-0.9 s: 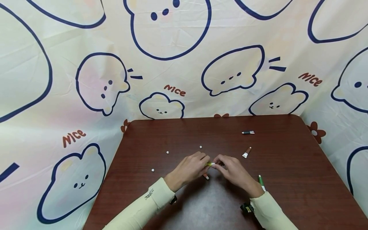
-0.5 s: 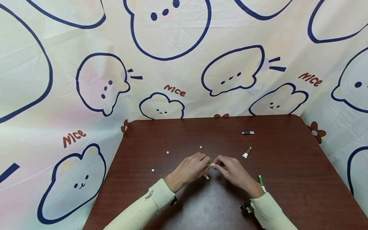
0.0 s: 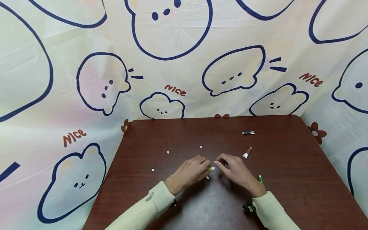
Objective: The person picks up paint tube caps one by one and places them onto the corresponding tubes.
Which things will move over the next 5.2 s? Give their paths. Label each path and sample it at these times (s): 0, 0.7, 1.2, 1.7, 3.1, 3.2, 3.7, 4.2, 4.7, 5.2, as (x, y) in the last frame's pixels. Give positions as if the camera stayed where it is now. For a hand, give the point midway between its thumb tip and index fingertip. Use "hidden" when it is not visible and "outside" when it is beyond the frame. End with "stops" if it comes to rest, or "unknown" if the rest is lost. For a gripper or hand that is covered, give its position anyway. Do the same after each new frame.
yellow paint tube: (210, 169) (210, 177) (211, 183) (211, 188) (210, 193) stops
left hand: (205, 170) (205, 178) (207, 184) (207, 189) (206, 193) (204, 191) (190, 180) (172, 169) (158, 166) (151, 166)
right hand: (211, 163) (214, 161) (218, 156) (221, 154) (233, 142) (235, 141) (240, 137) (241, 136) stops

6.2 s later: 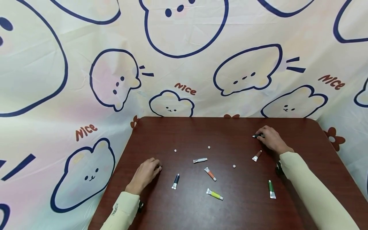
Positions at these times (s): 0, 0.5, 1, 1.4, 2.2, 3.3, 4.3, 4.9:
dark green paint tube: (258, 135) (258, 135) (260, 137) (258, 138) (258, 143) (254, 146) (249, 151) (247, 152)
small white tube cap: (161, 167) (160, 165) (163, 163) (166, 162) (170, 161) (174, 161) (181, 161) (186, 160)
left hand: (157, 168) (156, 166) (159, 164) (161, 163) (166, 163) (171, 162) (179, 162) (182, 161)
right hand: (254, 137) (255, 137) (255, 139) (254, 140) (254, 144) (250, 148) (245, 152) (243, 153)

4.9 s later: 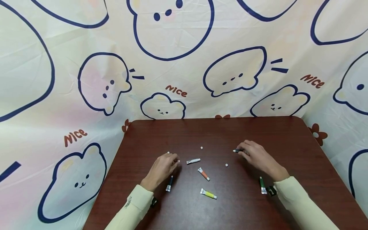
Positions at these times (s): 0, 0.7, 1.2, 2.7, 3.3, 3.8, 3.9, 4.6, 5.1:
dark green paint tube: (238, 151) (235, 154) (231, 156) (221, 163) (218, 165) stops
small white tube cap: (179, 161) (189, 160) (194, 160) (209, 164) (213, 165) stops
left hand: (175, 163) (185, 161) (190, 161) (205, 165) (207, 167) (209, 167) (209, 167) (210, 167) (212, 164)
right hand: (234, 152) (231, 155) (228, 157) (218, 164) (215, 167) stops

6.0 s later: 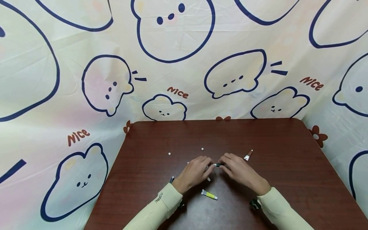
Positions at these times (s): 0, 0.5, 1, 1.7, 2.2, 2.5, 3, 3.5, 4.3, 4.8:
dark green paint tube: (219, 165) (219, 166) (220, 166) (220, 166) (226, 163) (230, 163) (240, 160) (250, 161) (263, 166) (266, 167)
small white tube cap: (215, 165) (215, 165) (216, 166) (216, 166) (222, 163) (226, 162) (236, 161) (245, 161) (259, 165) (262, 166)
left hand: (211, 166) (212, 166) (211, 167) (212, 167) (207, 165) (201, 162) (193, 161) (189, 160) (181, 157) (177, 156)
right hand: (216, 166) (216, 166) (217, 167) (218, 166) (223, 164) (227, 164) (237, 163) (246, 163) (259, 167) (262, 169)

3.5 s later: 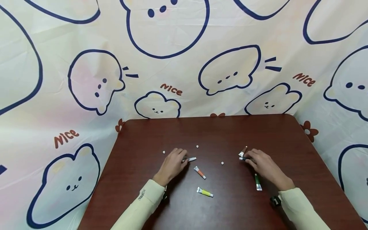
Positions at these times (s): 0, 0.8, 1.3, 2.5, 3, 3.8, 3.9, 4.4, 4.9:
dark green paint tube: (245, 158) (257, 162) (260, 164) stops
small white tube cap: (240, 158) (253, 162) (256, 163) stops
left hand: (184, 158) (176, 156) (172, 155) (162, 151) (161, 151) stops
right hand: (241, 160) (254, 164) (257, 165) (259, 166) (258, 169) (255, 176) (254, 176) (250, 180) (252, 181)

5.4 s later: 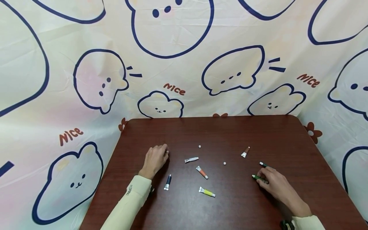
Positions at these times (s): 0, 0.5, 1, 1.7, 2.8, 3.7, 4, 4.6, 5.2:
bright green paint tube: (258, 178) (255, 173) (250, 169) (247, 165) (241, 164) (233, 164) (230, 165) (228, 165) (223, 165)
small white tube cap: (168, 151) (173, 152) (177, 153) (181, 153) (190, 156) (196, 159) (198, 161) (201, 162) (206, 163)
left hand: (163, 152) (169, 153) (173, 153) (177, 154) (185, 157) (192, 161) (194, 162) (197, 163) (202, 165)
right hand: (254, 180) (252, 174) (247, 170) (244, 166) (236, 166) (229, 167) (228, 167) (225, 167) (220, 167)

